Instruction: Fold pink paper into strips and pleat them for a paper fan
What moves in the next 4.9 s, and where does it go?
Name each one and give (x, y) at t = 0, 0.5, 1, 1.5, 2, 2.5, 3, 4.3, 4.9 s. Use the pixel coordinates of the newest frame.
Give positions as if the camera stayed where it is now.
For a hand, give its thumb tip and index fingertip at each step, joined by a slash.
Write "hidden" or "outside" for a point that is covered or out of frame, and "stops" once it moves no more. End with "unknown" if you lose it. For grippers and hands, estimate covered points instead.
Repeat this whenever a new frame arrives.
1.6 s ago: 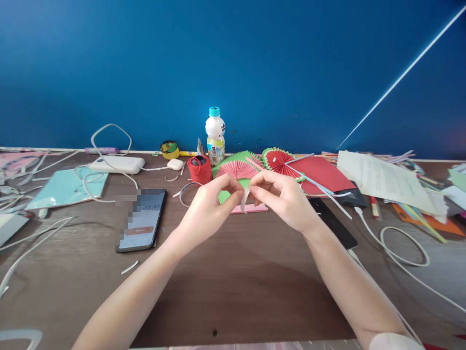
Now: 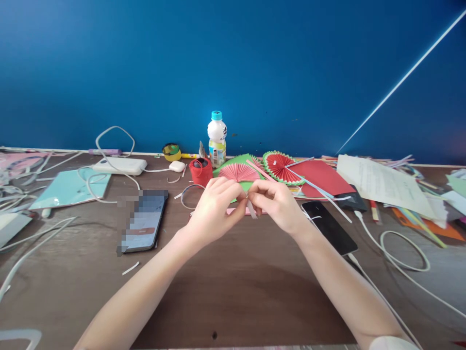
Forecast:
white tape strip: (250, 206) (251, 205) (250, 204) (250, 203) (242, 197) (233, 187) (196, 160) (232, 174) (232, 177)
white tape strip: hidden hidden hidden hidden (247, 206) (242, 198) (250, 200) (235, 195) (226, 203)
left hand: (243, 199)/(239, 209) (243, 198)/(241, 207) (242, 198)/(241, 206) (237, 193)/(239, 200) (230, 186)/(233, 192) (222, 179)/(223, 188) (174, 152)/(183, 158) (223, 199)/(225, 175) (218, 202)/(226, 177)
right hand: (250, 199)/(254, 205) (247, 197)/(254, 204) (249, 198)/(253, 203) (249, 199)/(252, 203) (247, 202)/(250, 206) (247, 201)/(249, 205) (252, 195)/(254, 199) (245, 185)/(247, 188) (234, 199)/(233, 202)

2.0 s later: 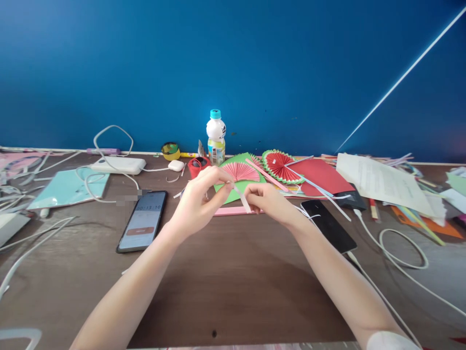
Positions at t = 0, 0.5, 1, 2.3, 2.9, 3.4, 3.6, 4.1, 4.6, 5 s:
white tape strip: (241, 195) (232, 186) (194, 159) (231, 173) (231, 176) (220, 187) (223, 183) (228, 181) (227, 186) (227, 187)
white tape strip: (246, 205) (241, 197) (249, 199) (234, 194) (225, 202) (223, 207) (222, 206) (223, 203) (222, 210) (222, 211)
left hand: (228, 185)/(232, 191) (220, 178)/(222, 186) (172, 151)/(181, 157) (222, 198)/(224, 174) (216, 201)/(225, 176) (210, 205)/(220, 188) (213, 202)/(219, 184) (216, 204)/(222, 182) (213, 209)/(225, 187) (213, 212)/(226, 189)
right hand: (246, 201)/(249, 205) (246, 200)/(248, 204) (251, 194)/(253, 197) (244, 184)/(246, 186) (233, 198)/(232, 201) (230, 207)/(236, 211) (229, 204)/(231, 208) (227, 201)/(231, 203) (225, 207)/(235, 211) (227, 210)/(234, 213)

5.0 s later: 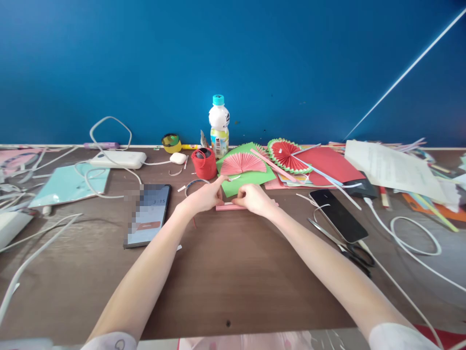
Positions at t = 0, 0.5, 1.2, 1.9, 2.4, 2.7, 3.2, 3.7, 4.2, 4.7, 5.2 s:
folded pink paper strip: (243, 207) (243, 206) (245, 206) (250, 206) (250, 206) (255, 204) (248, 209) (250, 209) stops
white tape strip: (233, 178) (233, 178) (232, 178) (243, 171) (249, 180) (259, 195) (255, 196) (260, 201) (262, 204) (261, 206) (259, 207)
left hand: (219, 204)/(231, 181) (219, 203)/(230, 184) (221, 205)/(224, 178) (228, 186)/(234, 170) (239, 185)/(240, 183) (246, 202)/(249, 197) (241, 198)/(242, 199) (246, 198)/(245, 209) (248, 203)/(244, 210) stops
right hand: (233, 201)/(241, 205) (235, 202)/(243, 205) (242, 204)/(251, 202) (254, 179)/(251, 186) (263, 187)/(265, 192) (271, 195)/(276, 201) (264, 196)/(270, 202) (271, 200)/(281, 204) (272, 203)/(281, 207) (270, 206)/(281, 208) (271, 209)/(280, 210)

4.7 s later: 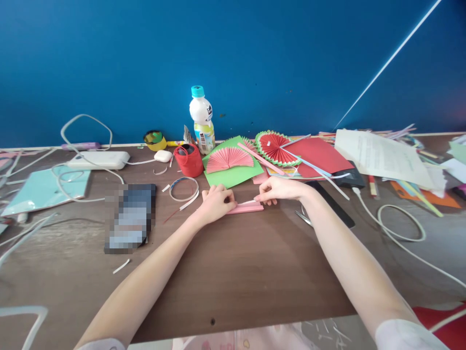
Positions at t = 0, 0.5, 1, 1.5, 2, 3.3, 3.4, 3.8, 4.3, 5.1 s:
folded pink paper strip: (237, 209) (237, 209) (237, 209) (236, 209) (234, 209) (234, 208) (230, 210) (228, 213) (226, 216) (220, 214)
left hand: (234, 203)/(231, 206) (234, 204)/(231, 208) (234, 205)/(230, 208) (234, 206)/(228, 208) (227, 203)/(231, 198) (240, 203)/(243, 206) (238, 204)/(248, 203) (251, 200)/(248, 206) (252, 200)/(249, 208) (240, 199)/(245, 205)
right hand: (255, 202)/(266, 204) (257, 206)/(267, 206) (257, 206)/(266, 207) (256, 206)/(265, 206) (256, 206)/(266, 204) (262, 196)/(264, 201) (261, 197)/(263, 201) (259, 200)/(259, 204) stops

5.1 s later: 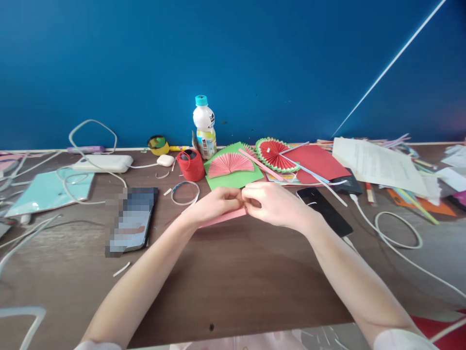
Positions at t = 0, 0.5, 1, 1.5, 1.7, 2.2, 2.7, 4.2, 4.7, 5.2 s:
folded pink paper strip: (221, 218) (215, 218) (218, 227) (220, 233) (221, 234) (224, 232) (223, 226) (234, 198) stops
left hand: (241, 204)/(246, 210) (242, 201)/(240, 208) (237, 198)/(239, 198) (242, 202)/(246, 202) (241, 202)/(246, 201) (248, 202)/(248, 202) (244, 200)/(237, 186) (239, 194)/(236, 201) (240, 194)/(238, 202) (209, 183)/(209, 188)
right hand: (251, 204)/(257, 209) (255, 183)/(255, 190) (247, 200)/(244, 205) (248, 201)/(248, 206) (249, 201)/(251, 206) (247, 198)/(253, 202) (245, 194)/(246, 197) (247, 195)/(243, 202) (250, 196)/(243, 201) (256, 189)/(255, 194)

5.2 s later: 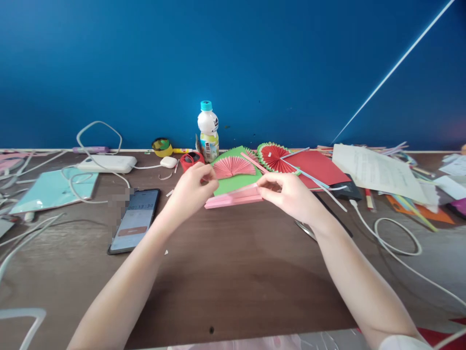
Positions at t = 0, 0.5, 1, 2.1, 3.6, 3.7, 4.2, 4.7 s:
folded pink paper strip: (235, 198) (238, 201) (241, 202) (242, 203) (243, 203) (245, 209) (252, 209) (256, 209)
left hand: (213, 185)/(213, 190) (236, 190)/(238, 192) (241, 193)/(237, 194) (241, 193)/(240, 198) (232, 202)/(233, 206) (233, 206)/(234, 210) (235, 198)/(238, 199) (237, 198)/(237, 202)
right hand: (258, 191)/(258, 196) (253, 195)/(252, 204) (253, 195)/(249, 202) (254, 195)/(248, 202) (257, 194)/(245, 192) (251, 202)/(243, 206) (246, 202)/(246, 206) (247, 203)/(245, 205)

